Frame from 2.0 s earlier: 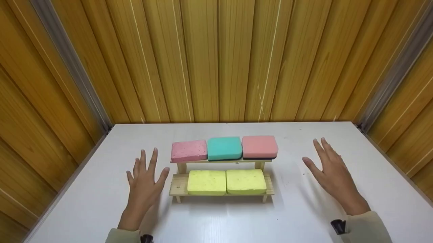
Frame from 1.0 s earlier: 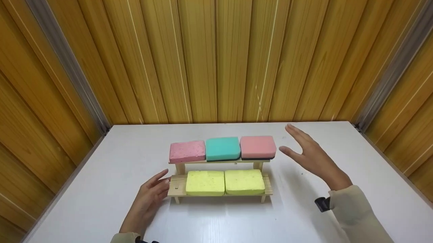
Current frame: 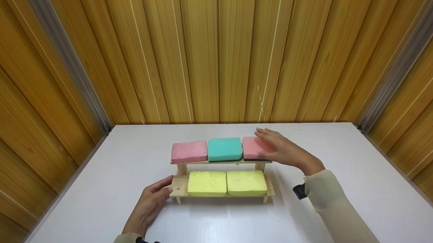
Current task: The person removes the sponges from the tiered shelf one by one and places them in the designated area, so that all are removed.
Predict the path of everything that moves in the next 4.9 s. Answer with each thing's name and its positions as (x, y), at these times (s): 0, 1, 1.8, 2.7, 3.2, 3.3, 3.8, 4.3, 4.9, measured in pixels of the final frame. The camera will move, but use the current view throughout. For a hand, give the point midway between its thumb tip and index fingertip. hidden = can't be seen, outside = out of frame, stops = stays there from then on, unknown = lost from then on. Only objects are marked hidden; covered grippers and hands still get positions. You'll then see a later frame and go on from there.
salmon pink sponge with dark scouring pad: (259, 148) (258, 148) (259, 148) (262, 148) (266, 148) (267, 148) (273, 148) (279, 148) (285, 149)

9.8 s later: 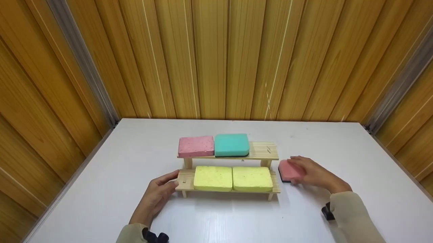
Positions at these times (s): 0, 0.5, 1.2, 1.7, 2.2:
right hand: (293, 173) (294, 171) (294, 161) (291, 152) unknown

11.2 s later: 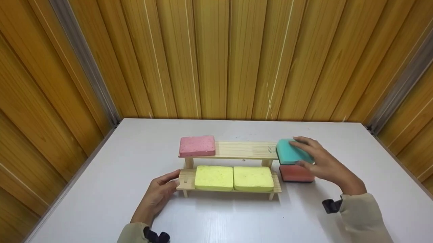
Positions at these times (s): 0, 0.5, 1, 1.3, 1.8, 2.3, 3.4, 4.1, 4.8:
teal sponge with dark scouring pad: (294, 152) (300, 154) (305, 157) (308, 159) (314, 161) (321, 162) (329, 163) (331, 165) (329, 168)
right hand: (297, 155) (304, 158) (309, 161) (311, 161) (318, 163) (325, 164) (332, 165) (335, 167) (332, 171)

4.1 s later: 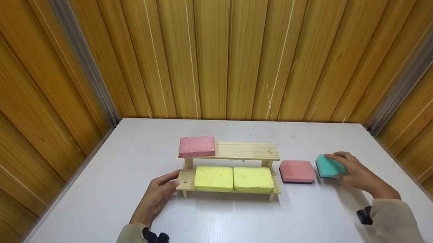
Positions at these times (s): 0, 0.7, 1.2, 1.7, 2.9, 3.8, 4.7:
right hand: (335, 168) (332, 172) (331, 174) (328, 174) (327, 176) (325, 171) (312, 157)

